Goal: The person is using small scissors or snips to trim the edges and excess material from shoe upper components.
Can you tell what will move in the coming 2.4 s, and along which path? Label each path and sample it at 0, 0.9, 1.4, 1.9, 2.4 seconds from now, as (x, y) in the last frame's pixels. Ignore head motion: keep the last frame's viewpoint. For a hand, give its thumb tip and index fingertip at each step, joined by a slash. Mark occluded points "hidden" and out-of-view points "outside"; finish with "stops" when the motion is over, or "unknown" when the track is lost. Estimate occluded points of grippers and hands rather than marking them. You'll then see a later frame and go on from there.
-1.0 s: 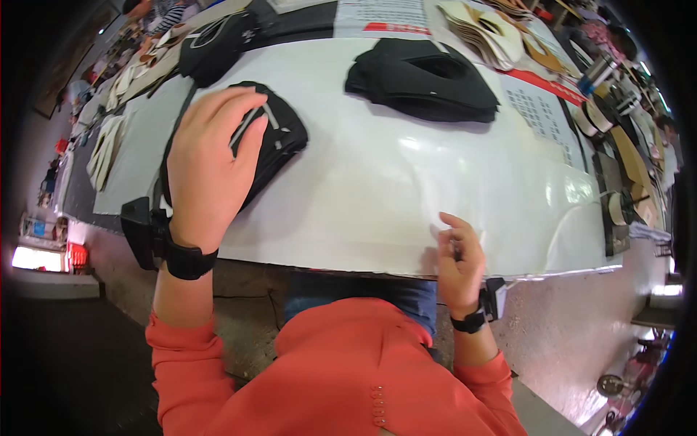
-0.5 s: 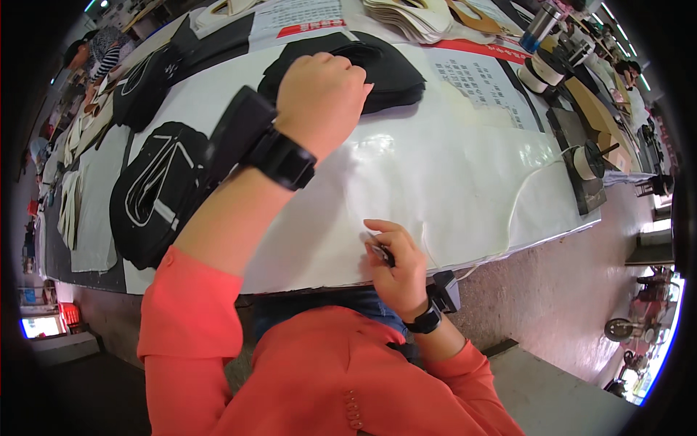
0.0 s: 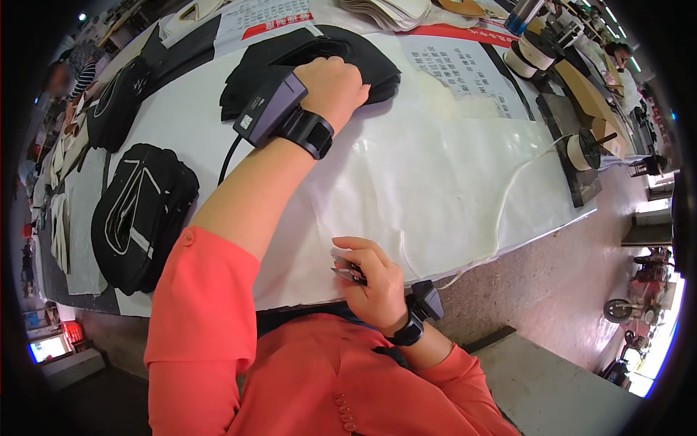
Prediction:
black U-shaped shoe upper: (365, 68) (335, 209) (329, 279) (317, 295) (303, 301)
small dark thread snips: (351, 274) (437, 258) (446, 250) (358, 237) (294, 248)
thin white reinforcing tape: (498, 231) (498, 231) (420, 272) (312, 266) (256, 296)
left hand: (363, 86)/(340, 84) (261, 241)/(273, 222) (264, 295)/(274, 283) (277, 287)/(271, 266) (273, 282)/(266, 274)
right hand: (345, 270)/(342, 256) (415, 247)/(406, 257) (430, 261)/(441, 253) (353, 261)/(361, 257) (288, 274)/(299, 275)

